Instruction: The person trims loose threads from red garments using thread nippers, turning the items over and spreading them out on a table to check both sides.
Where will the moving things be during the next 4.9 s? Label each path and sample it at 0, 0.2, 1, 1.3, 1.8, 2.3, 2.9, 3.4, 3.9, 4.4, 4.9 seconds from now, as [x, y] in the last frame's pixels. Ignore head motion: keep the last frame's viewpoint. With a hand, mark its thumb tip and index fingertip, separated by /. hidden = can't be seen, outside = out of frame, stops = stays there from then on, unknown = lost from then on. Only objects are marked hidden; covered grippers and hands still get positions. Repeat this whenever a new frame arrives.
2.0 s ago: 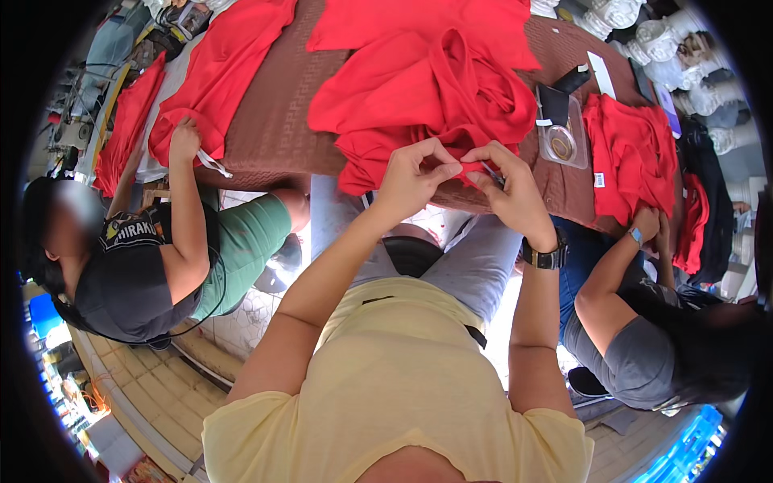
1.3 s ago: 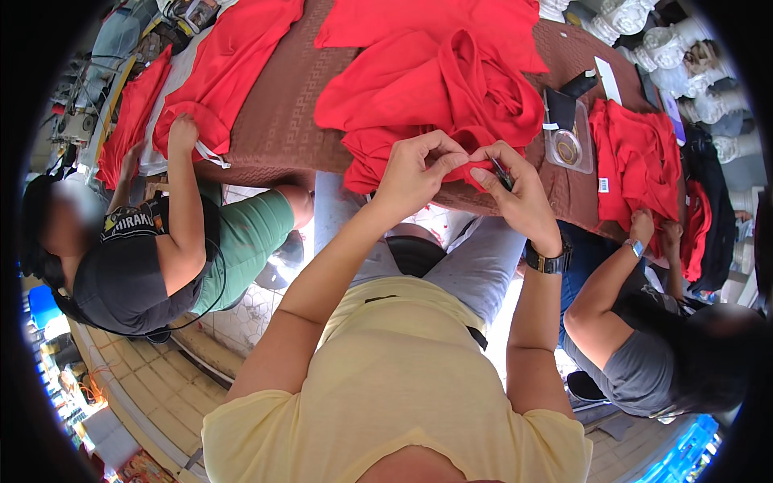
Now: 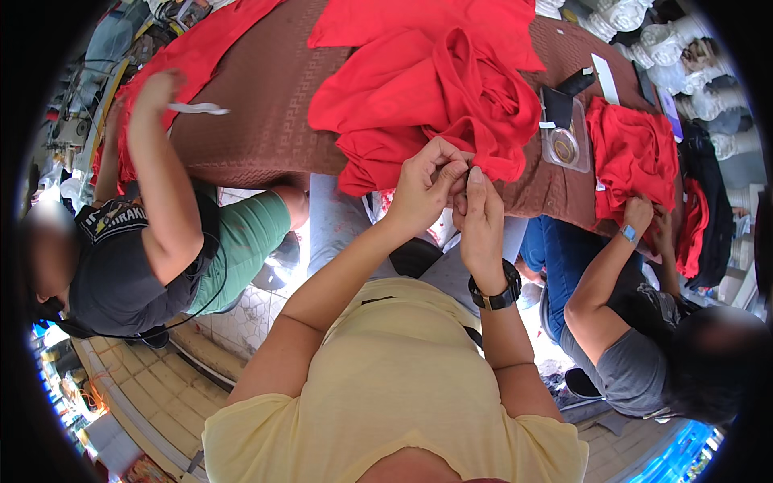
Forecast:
thread nippers: [466, 188] [471, 190] [520, 163] [517, 158] [509, 167] [482, 195] [481, 197] [479, 193] [477, 184] [481, 190] [483, 190]
left hand: [463, 164]/[462, 165] [467, 169]/[466, 171] [424, 225]/[424, 223] [444, 190]/[435, 171] [466, 161]/[460, 151] [471, 161]/[468, 163] [463, 169]/[462, 165] [457, 168]/[457, 164] [457, 163]/[455, 158] [461, 166]/[462, 162] [466, 167]/[464, 164]
right hand: [478, 172]/[455, 195] [483, 169]/[464, 197] [492, 159]/[499, 142] [492, 156]/[492, 140] [483, 161]/[488, 148] [495, 177]/[467, 195] [480, 165]/[464, 191] [471, 160]/[465, 189] [482, 160]/[463, 185] [478, 158]/[472, 188] [482, 160]/[471, 187]

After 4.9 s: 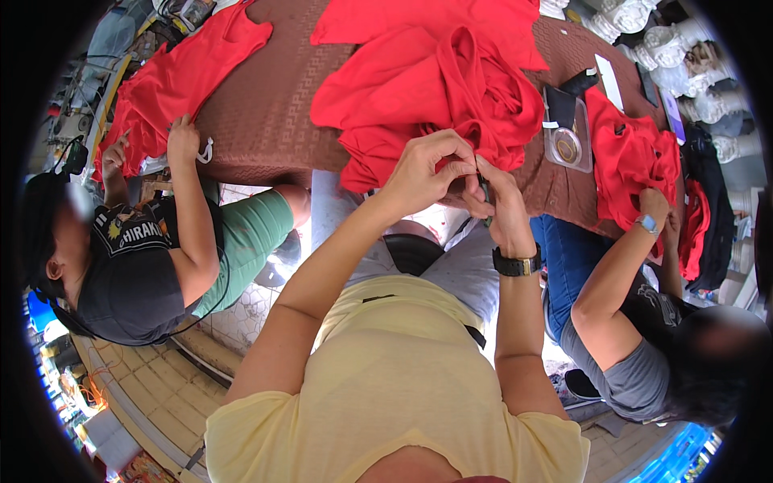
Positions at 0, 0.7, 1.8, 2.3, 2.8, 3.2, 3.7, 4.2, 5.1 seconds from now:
thread nippers: [486, 190] [516, 176] [469, 203] [469, 202] [496, 201] [531, 178] [520, 166] [517, 175] [480, 185]
left hand: [468, 167]/[467, 163] [441, 201]/[446, 185] [453, 155]/[452, 160] [460, 170]/[456, 172] [442, 175]/[435, 156] [463, 132]/[456, 130] [449, 140]/[438, 123] [467, 147]/[466, 149] [464, 160]/[462, 164]
right hand: [485, 160]/[474, 187] [492, 163]/[493, 159] [479, 183]/[453, 203] [477, 172]/[461, 199] [507, 176]/[484, 205] [508, 164]/[516, 156] [503, 142]/[506, 160] [497, 157]/[497, 172] [494, 167]/[470, 197]

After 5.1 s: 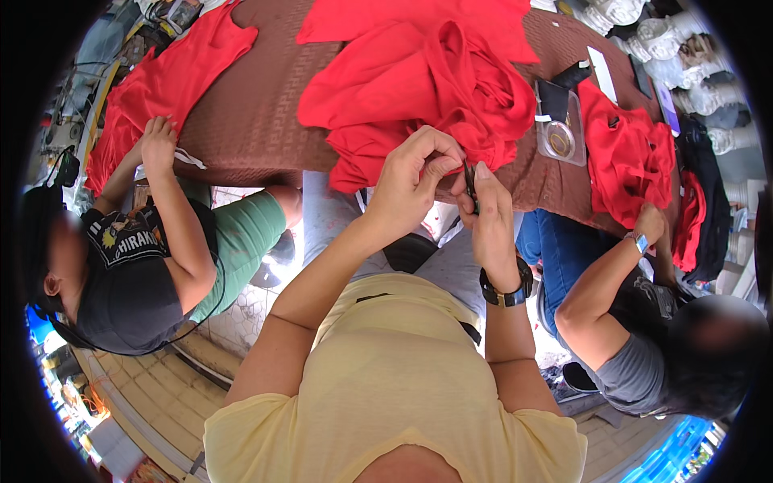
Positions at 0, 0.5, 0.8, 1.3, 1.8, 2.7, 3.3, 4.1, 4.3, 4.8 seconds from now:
thread nippers: [470, 184] [480, 186] [516, 185] [507, 188] [501, 194] [479, 198] [481, 199] [521, 190] [522, 188] [494, 172]
left hand: [453, 159]/[451, 163] [453, 174]/[450, 174] [458, 175]/[450, 155] [467, 166]/[454, 152] [455, 152]/[453, 150] [460, 173]/[459, 168] [462, 191]/[460, 178] [441, 181]/[460, 118] [437, 182]/[457, 116] [439, 171]/[449, 144]
right hand: [485, 165]/[461, 196] [492, 163]/[471, 194] [491, 168]/[506, 161] [471, 167]/[485, 147] [468, 173]/[483, 156] [476, 164]/[460, 190] [477, 170]/[472, 197] [492, 183]/[500, 144] [486, 180]/[499, 143] [480, 166]/[475, 141]

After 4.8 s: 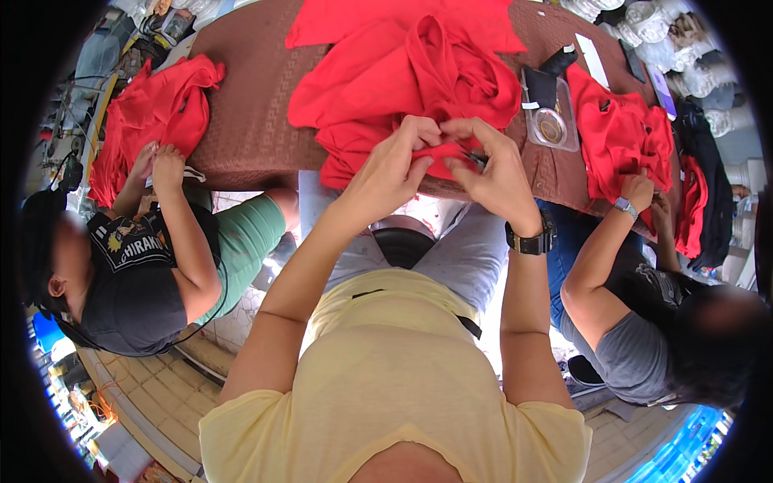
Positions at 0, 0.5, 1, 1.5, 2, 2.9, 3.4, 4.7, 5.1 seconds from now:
red shirt: [407, 97] [408, 96] [406, 97] [392, 69] [399, 89] [391, 101] [402, 94] [417, 93] [414, 93]
thread nippers: [477, 158] [486, 177] [527, 129] [592, 4] [450, 133] [504, 117] [382, 114] [431, 103] [453, 144]
left hand: [424, 161]/[432, 134] [418, 158]/[410, 157] [358, 123]/[350, 105] [305, 12]/[295, 2] [388, 176]/[383, 138] [330, 127]/[303, 103] [335, 104]/[327, 88] [388, 112]/[377, 87] [410, 131]/[413, 117]
right hand: [464, 154]/[455, 129] [468, 162]/[473, 161] [516, 123]/[511, 118] outside [430, 134]/[435, 124] [465, 97]/[466, 93] [368, 113]/[372, 91] [405, 101]/[412, 93] [423, 141]/[428, 130]

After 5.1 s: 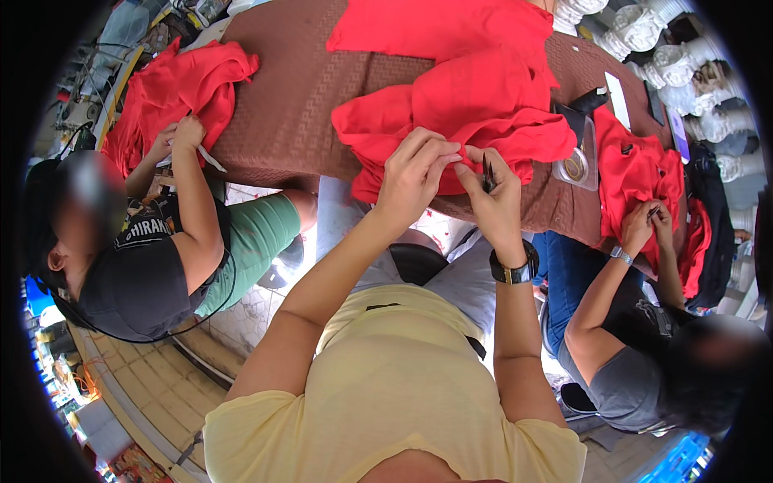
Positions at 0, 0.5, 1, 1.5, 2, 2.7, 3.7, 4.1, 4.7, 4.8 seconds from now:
thread nippers: [487, 174] [502, 182] [516, 183] [513, 184] [512, 186] [510, 191] [477, 201] [475, 194] [481, 203] [493, 189]
left hand: [448, 155]/[454, 143] [456, 168]/[448, 144] [457, 163]/[454, 136] [460, 152]/[469, 138] [462, 170]/[461, 160] [472, 168]/[473, 162] [466, 164]/[464, 164] stops
right hand: [459, 167]/[464, 157] [475, 169]/[477, 161] [496, 169]/[491, 164] [493, 173]/[487, 163] [490, 173]/[487, 164] [486, 174]/[482, 168] [484, 181]/[458, 193] [483, 175]/[461, 198] [482, 177]/[474, 196] [479, 170]/[479, 180]

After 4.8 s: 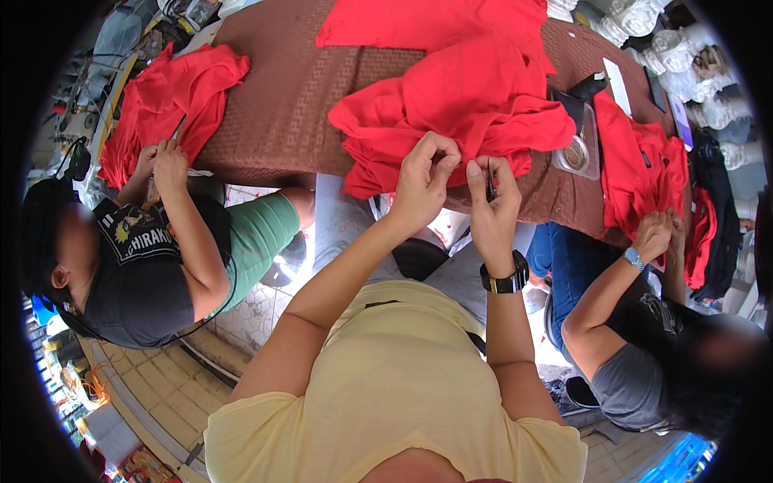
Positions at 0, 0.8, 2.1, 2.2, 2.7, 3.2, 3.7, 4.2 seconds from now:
thread nippers: [489, 184] [491, 191] [491, 179] [494, 178] [481, 209] [465, 199] [499, 196] [501, 170]
left hand: [454, 157]/[453, 157] [455, 157]/[451, 158] [454, 167]/[447, 161] [458, 172]/[451, 164] [455, 172]/[449, 170] [455, 174]/[449, 174] [439, 218]/[430, 204] [430, 145]/[435, 128]
right hand: [473, 164]/[474, 174] [480, 177]/[468, 181] [471, 163]/[475, 165] [473, 164]/[472, 169] [492, 186]/[468, 200] [467, 176]/[456, 204] [472, 179]/[478, 187] [475, 156]/[478, 152]

